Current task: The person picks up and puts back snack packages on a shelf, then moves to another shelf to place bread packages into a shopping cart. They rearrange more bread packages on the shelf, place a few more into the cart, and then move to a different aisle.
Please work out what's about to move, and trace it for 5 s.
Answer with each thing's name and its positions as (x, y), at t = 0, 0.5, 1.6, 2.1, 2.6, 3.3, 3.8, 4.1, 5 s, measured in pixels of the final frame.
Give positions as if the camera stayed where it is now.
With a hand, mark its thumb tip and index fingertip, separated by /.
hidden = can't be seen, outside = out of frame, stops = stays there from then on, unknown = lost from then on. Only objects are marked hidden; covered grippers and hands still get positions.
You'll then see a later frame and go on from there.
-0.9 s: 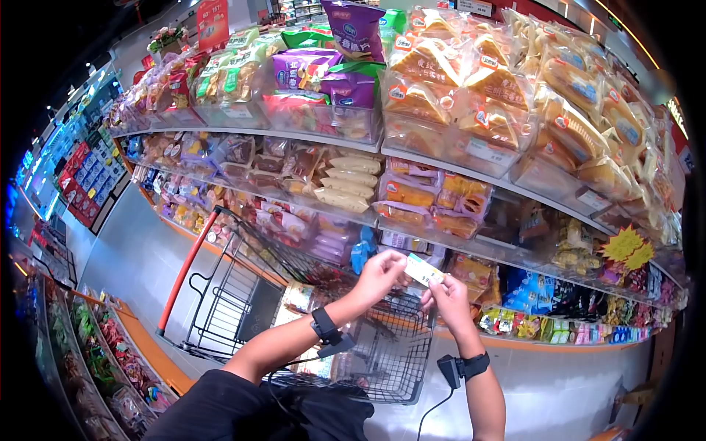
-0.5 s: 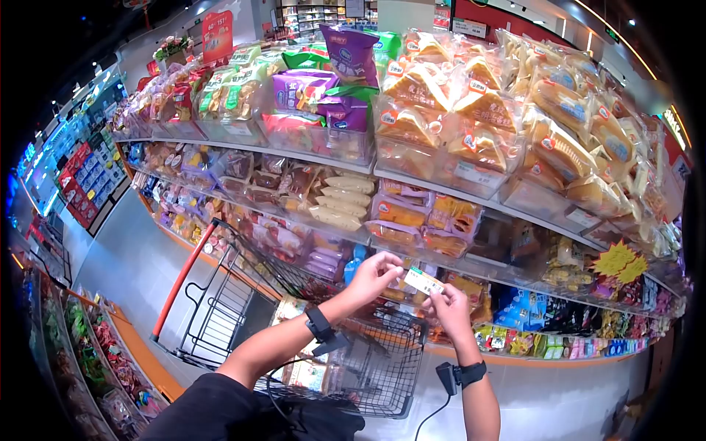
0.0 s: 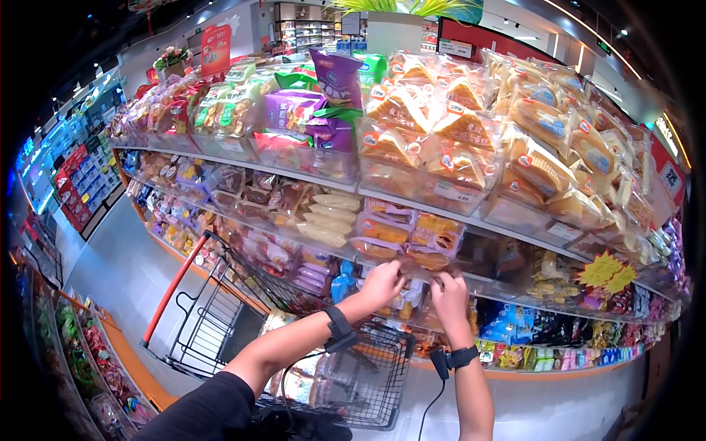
left hand: (406, 279)/(408, 266) (404, 285)/(412, 268) (404, 286)/(411, 266) (404, 287)/(412, 265) (404, 287)/(410, 265) (400, 294)/(410, 275) (397, 302)/(408, 279) (395, 313)/(400, 295) (309, 356)/(306, 358)
right hand: (433, 281)/(434, 276) (436, 276)/(435, 273) (435, 274)/(436, 273) (438, 274)/(438, 273) (437, 275)/(437, 272) (430, 277)/(433, 270) (421, 280)/(431, 277) (421, 284)/(430, 281) (330, 373)/(336, 374)

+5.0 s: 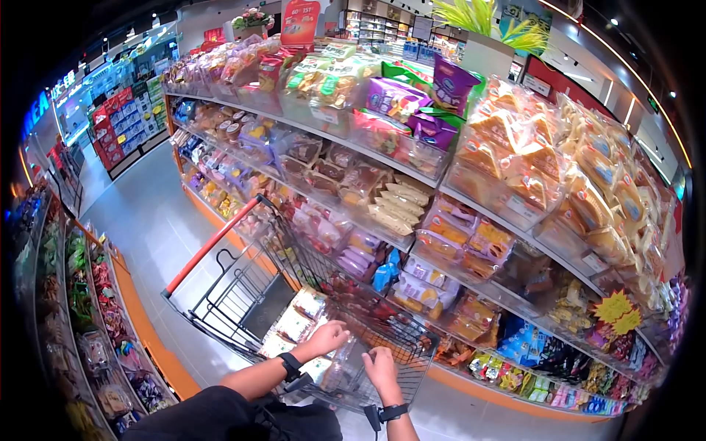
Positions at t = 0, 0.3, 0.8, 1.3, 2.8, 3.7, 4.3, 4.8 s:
left hand: (348, 334)/(343, 336) (307, 348)/(304, 348) (272, 321)/(274, 318) (266, 305)/(263, 307) (204, 273)/(205, 259) outside (610, 435)/(605, 438) unknown
right hand: (366, 354)/(370, 356) (313, 355)/(322, 356) (325, 318)/(335, 318) (290, 330)/(295, 330) (254, 391)/(265, 388) unknown

